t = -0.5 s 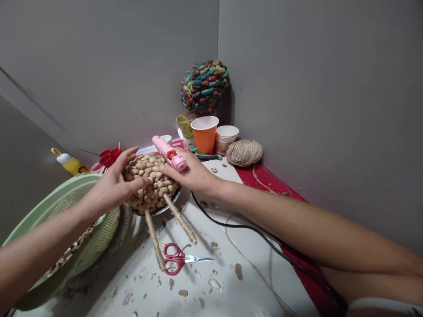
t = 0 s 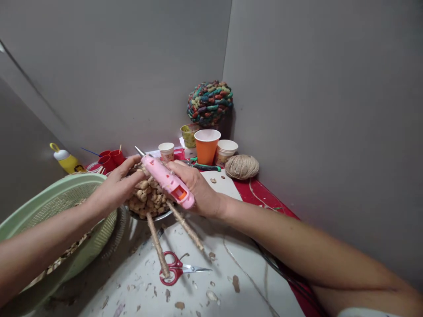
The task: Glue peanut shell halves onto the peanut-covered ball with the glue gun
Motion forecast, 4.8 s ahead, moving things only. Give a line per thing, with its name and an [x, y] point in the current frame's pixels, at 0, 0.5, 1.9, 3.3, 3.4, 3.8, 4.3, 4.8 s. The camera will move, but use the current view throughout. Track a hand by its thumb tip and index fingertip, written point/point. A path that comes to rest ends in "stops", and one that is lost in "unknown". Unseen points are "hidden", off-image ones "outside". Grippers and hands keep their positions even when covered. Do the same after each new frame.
pink hot glue gun: [168, 180] [169, 184] [166, 188] [173, 163] [170, 166] [164, 173] stops
right hand: [161, 188]/[169, 187] [158, 192]/[170, 191] [158, 193]/[169, 193] [158, 177]/[160, 168] [156, 181]/[160, 172] [155, 188]/[159, 178] stops

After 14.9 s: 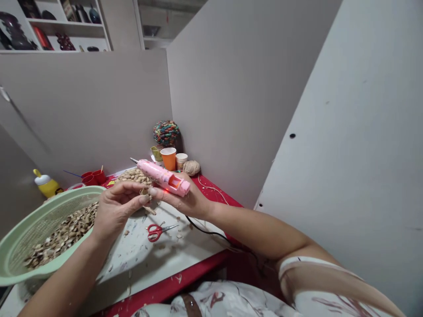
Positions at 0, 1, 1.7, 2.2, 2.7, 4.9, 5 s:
pink hot glue gun: [163, 177] [178, 182] [184, 148] [194, 152] [129, 131] [210, 141] [202, 144]
peanut shell half: [148, 193] [161, 199] [188, 238] stops
left hand: [148, 197]/[143, 188] [161, 205]/[159, 197] [152, 197]/[148, 195] [177, 240]/[166, 236] [166, 247]/[163, 244] [148, 252]/[154, 242] [178, 255]/[190, 256]
right hand: [148, 195]/[164, 196] [162, 200]/[170, 201] [170, 160]/[170, 163] [177, 154]/[181, 159] [116, 152]/[123, 154] [193, 145]/[193, 150] [185, 152]/[189, 158]

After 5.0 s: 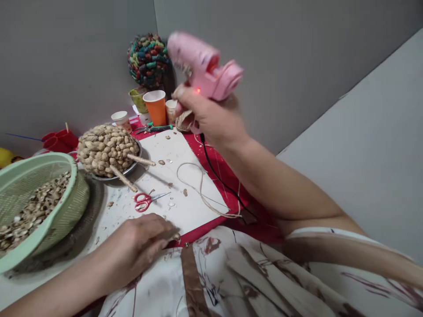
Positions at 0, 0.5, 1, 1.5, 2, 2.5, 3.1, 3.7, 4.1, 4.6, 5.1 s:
pink hot glue gun: [204, 70] [183, 107] [178, 92] [100, 119] [118, 128] [116, 125] [121, 115] [117, 126] [134, 105] [129, 144] [127, 149]
peanut shell half: [176, 236] [161, 234] [142, 231] [60, 162] [88, 154] [93, 149] [92, 146] [99, 150] [36, 139] [22, 137] [34, 142]
left hand: [163, 243]/[179, 242] [170, 239]/[176, 247] [146, 229]/[144, 231] [68, 161]/[69, 162] [76, 145]/[89, 150] [92, 154]/[94, 150] [88, 152]/[93, 148] [96, 151]/[93, 152] [37, 144]/[34, 142] [29, 143]/[11, 132] [41, 144]/[13, 131]
right hand: [169, 94]/[177, 106] [168, 128]/[169, 124] [161, 111]/[163, 115] [64, 158]/[101, 149] [94, 147]/[112, 149] [91, 149]/[115, 152] [94, 144]/[98, 139] [100, 144]/[112, 147] [101, 134]/[99, 129] [104, 167]/[128, 154] [105, 166]/[129, 156]

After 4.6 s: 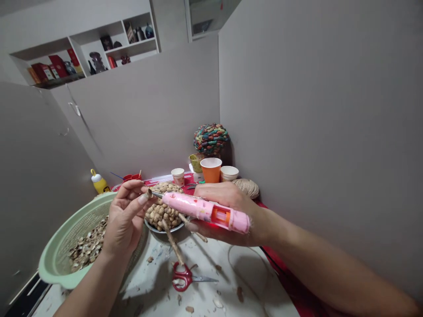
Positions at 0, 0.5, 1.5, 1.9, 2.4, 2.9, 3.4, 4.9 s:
pink hot glue gun: [205, 212] [200, 214] [200, 216] [200, 214] [200, 215] [199, 217] [199, 216] [201, 203]
left hand: [150, 195]/[141, 184] [153, 196]/[142, 184] [153, 200]/[140, 185] [152, 199]/[140, 185] [149, 199]/[136, 185] [145, 197]/[131, 183] [153, 197]/[138, 183] [143, 194]/[127, 180]
right hand: [186, 225]/[201, 219] [184, 224]/[200, 219] [186, 223]/[199, 218] [183, 221]/[200, 216] [186, 220]/[203, 217] [187, 224]/[204, 219] [185, 224]/[203, 218] [188, 208]/[204, 208]

